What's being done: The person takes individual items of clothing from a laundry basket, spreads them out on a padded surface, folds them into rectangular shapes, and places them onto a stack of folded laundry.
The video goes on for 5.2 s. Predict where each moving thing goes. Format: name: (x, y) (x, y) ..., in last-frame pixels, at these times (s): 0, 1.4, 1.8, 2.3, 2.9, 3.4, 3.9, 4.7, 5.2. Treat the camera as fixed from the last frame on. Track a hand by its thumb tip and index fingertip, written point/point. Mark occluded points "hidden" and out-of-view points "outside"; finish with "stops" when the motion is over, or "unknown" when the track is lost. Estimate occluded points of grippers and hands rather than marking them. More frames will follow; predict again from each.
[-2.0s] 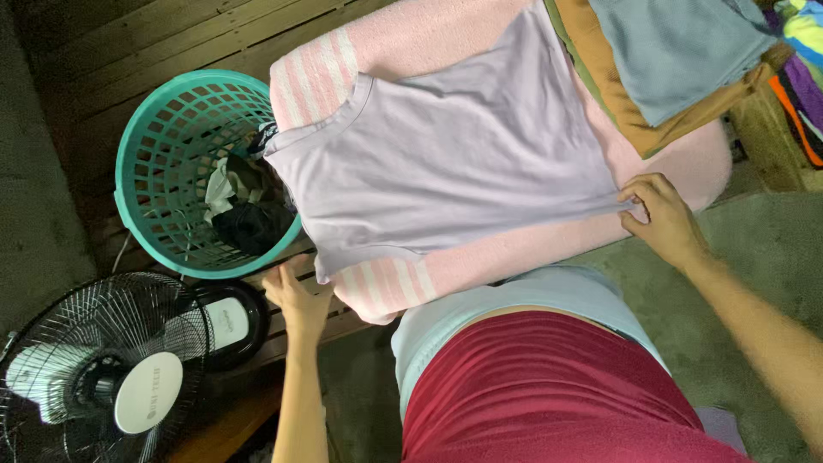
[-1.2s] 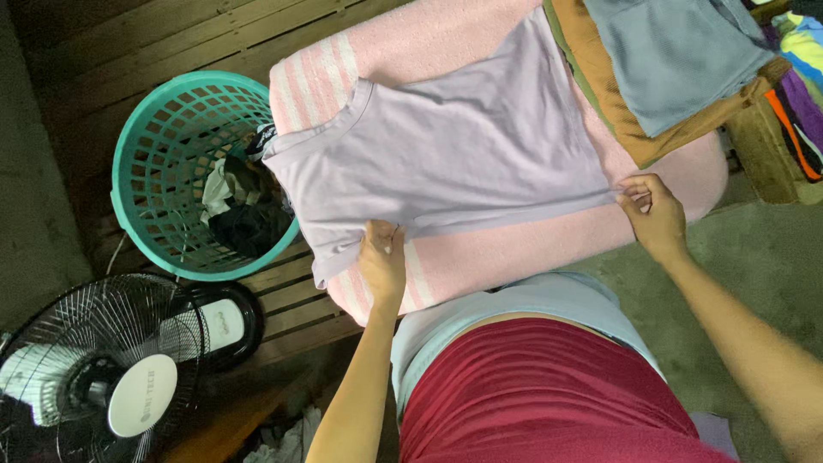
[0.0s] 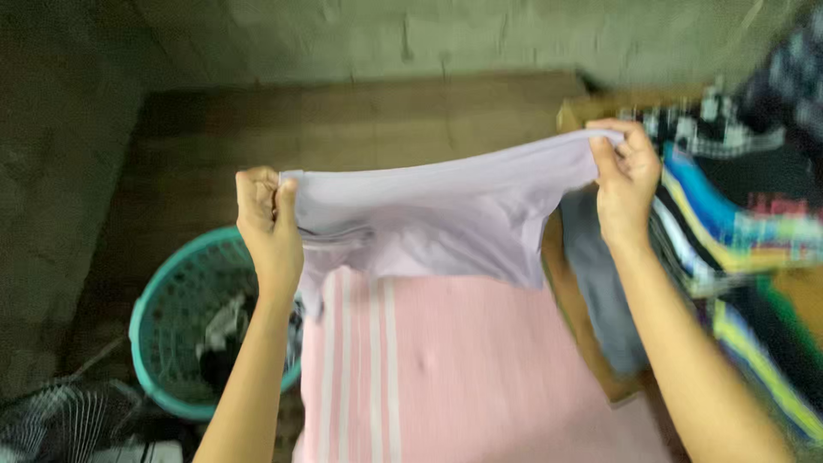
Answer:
lavender sleeveless top: (437, 219) (442, 308) (453, 332) (452, 320) (448, 327) (450, 324) (458, 311) (439, 337) (463, 316)
left hand: (288, 180)/(281, 189) (388, 384)/(382, 377) (393, 391)/(375, 402) (393, 349)/(385, 332) (394, 364)/(390, 354) (394, 354)/(389, 346) (399, 351)/(397, 329) (391, 307)/(371, 274) (396, 266)/(388, 256)
right hand: (597, 140)/(598, 130) (587, 341)/(583, 338) (581, 353)/(592, 354) (559, 309)/(568, 301) (569, 345)/(575, 336) (567, 327)/(574, 321) (552, 324)/(568, 306) (517, 279)/(503, 255) (540, 231)/(541, 228)

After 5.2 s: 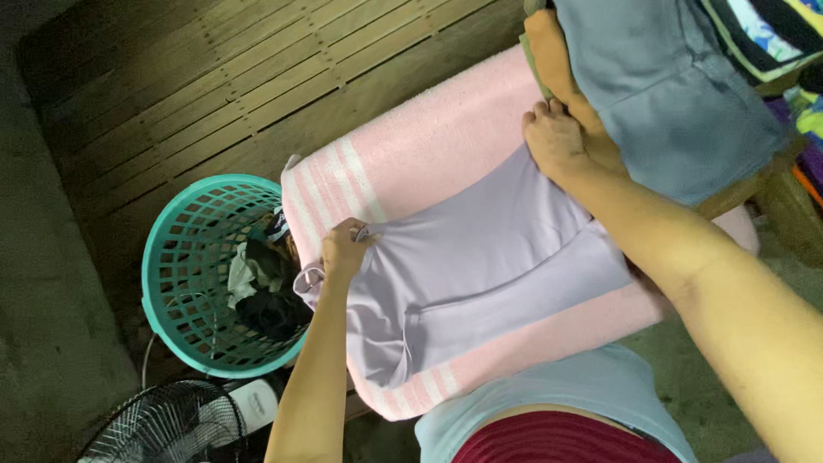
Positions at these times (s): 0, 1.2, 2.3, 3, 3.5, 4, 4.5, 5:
lavender sleeveless top: (469, 268) (461, 315) (456, 312) (405, 324) (508, 258) (523, 264) (516, 265) (512, 266)
left hand: (376, 237)/(364, 228) (433, 352)/(406, 303) (355, 342)/(385, 317) (404, 347)/(390, 318) (427, 365)/(418, 339) (458, 330)/(457, 316) (428, 355)/(432, 345) (439, 352)/(432, 344)
right hand: (536, 130)/(535, 125) (547, 225)/(569, 209) (560, 261)/(565, 229) (461, 291)/(477, 259) (586, 222)/(606, 190) (521, 251)/(512, 218) (517, 249)/(507, 216) unknown

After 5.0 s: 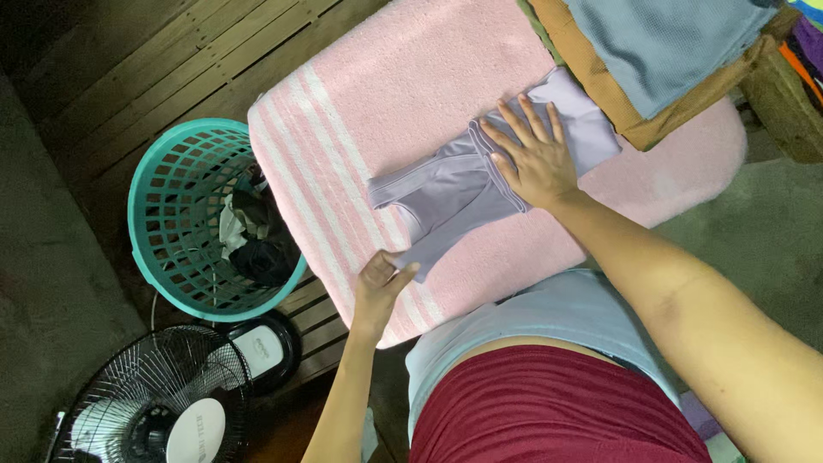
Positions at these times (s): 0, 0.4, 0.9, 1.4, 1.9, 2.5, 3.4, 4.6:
lavender sleeveless top: (489, 174) (490, 173) (492, 170) (493, 168) (492, 167) (488, 171) (473, 199) (434, 204)
left hand: (418, 266)/(412, 260) (404, 252)/(388, 240) (367, 190)/(373, 210) (385, 194)/(380, 190) (391, 198)/(379, 198) (371, 206)/(362, 204) (427, 266)/(398, 218) (426, 210)/(385, 176)

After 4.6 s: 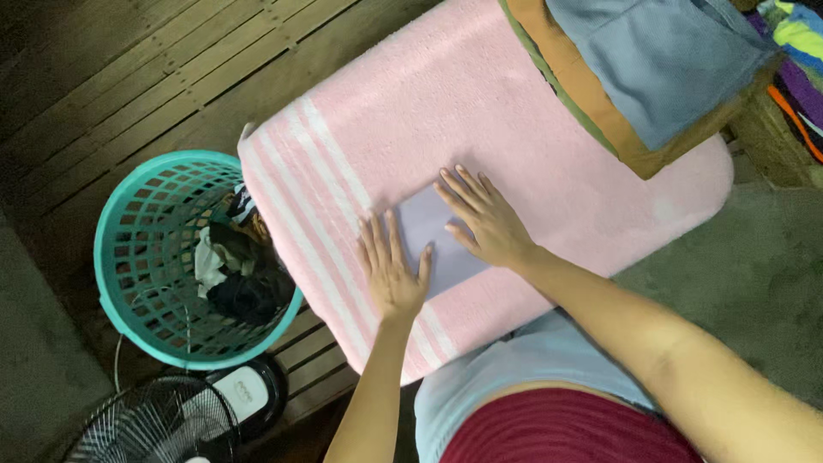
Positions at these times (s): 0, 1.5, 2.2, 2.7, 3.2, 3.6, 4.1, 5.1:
lavender sleeveless top: (440, 238) (460, 277) outside hidden outside hidden outside hidden
left hand: (431, 243)/(388, 210) (456, 232)/(476, 206) outside outside outside unknown
right hand: (447, 226)/(438, 182) (513, 272)/(513, 252) outside unknown

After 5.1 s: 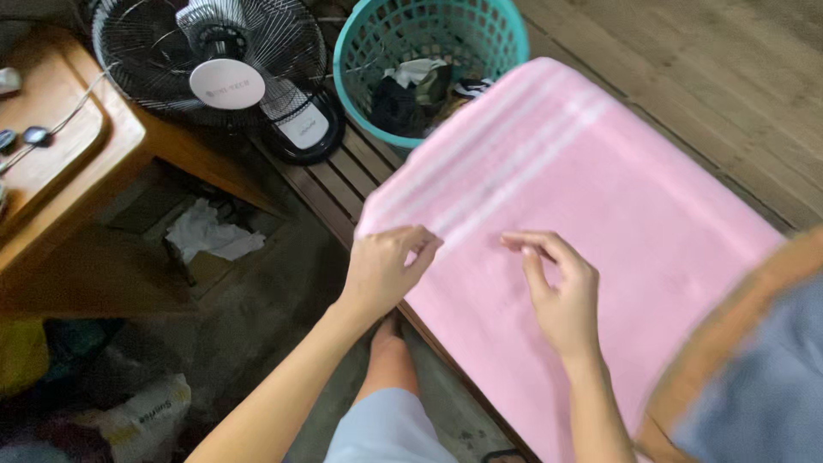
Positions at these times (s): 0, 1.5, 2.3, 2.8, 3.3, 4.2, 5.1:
olive green shorts with white lining: (424, 84) (560, 185) (596, 248) (592, 273) (702, 262) (587, 277) (757, 217)
left hand: (437, 245)/(429, 245) (460, 108)/(480, 6) (595, 260)/(585, 242) (584, 167)/(607, 192) (592, 157)/(637, 163) (502, 252)/(505, 266) (505, 207)/(553, 152)
right hand: (526, 250)/(512, 238) (693, 205)/(664, 201) (565, 282)/(587, 294) (689, 340)/(650, 288) (812, 412)/(752, 341) (590, 372)/(575, 353) (704, 432)/(790, 357)

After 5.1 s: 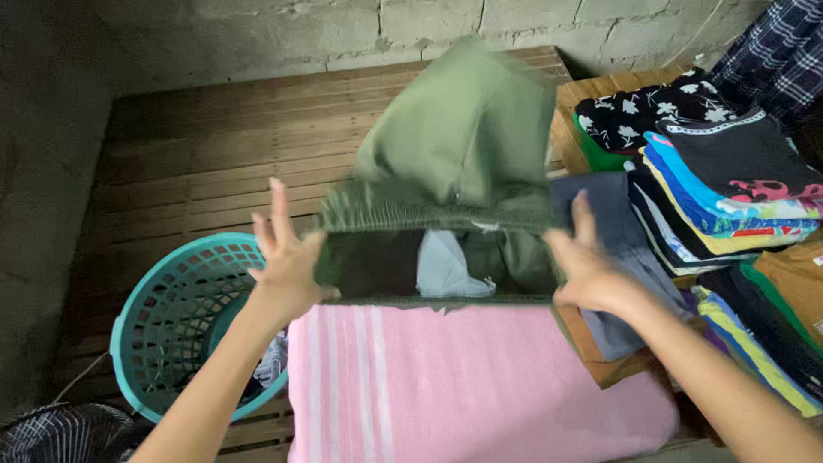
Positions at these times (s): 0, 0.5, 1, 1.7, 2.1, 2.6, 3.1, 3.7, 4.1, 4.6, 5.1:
olive green shorts with white lining: (447, 186) (453, 304) (437, 117) (439, 306) (444, 333) (441, 310) (442, 332) (452, 118) (452, 265) (446, 301) (443, 269)
left hand: (336, 299)/(329, 243) (321, 211)/(344, 205) (259, 137)/(278, 106) (374, 413)/(368, 400) (382, 251)/(363, 221) (360, 268)/(358, 253) (374, 256)/(355, 257) (310, 131)/(307, 117) (352, 353)/(368, 337) (356, 296)/(351, 293) (373, 242)/(357, 225)
right hand: (550, 298)/(533, 226) (584, 210)/(554, 200) (608, 106)/(594, 93) (532, 377)/(535, 361) (484, 240)/(496, 223) (497, 250)/(498, 245) (480, 251)/(487, 240) (571, 130)/(592, 106) (555, 333)/(553, 317) (524, 286)/(545, 290) (504, 243)/(522, 228)

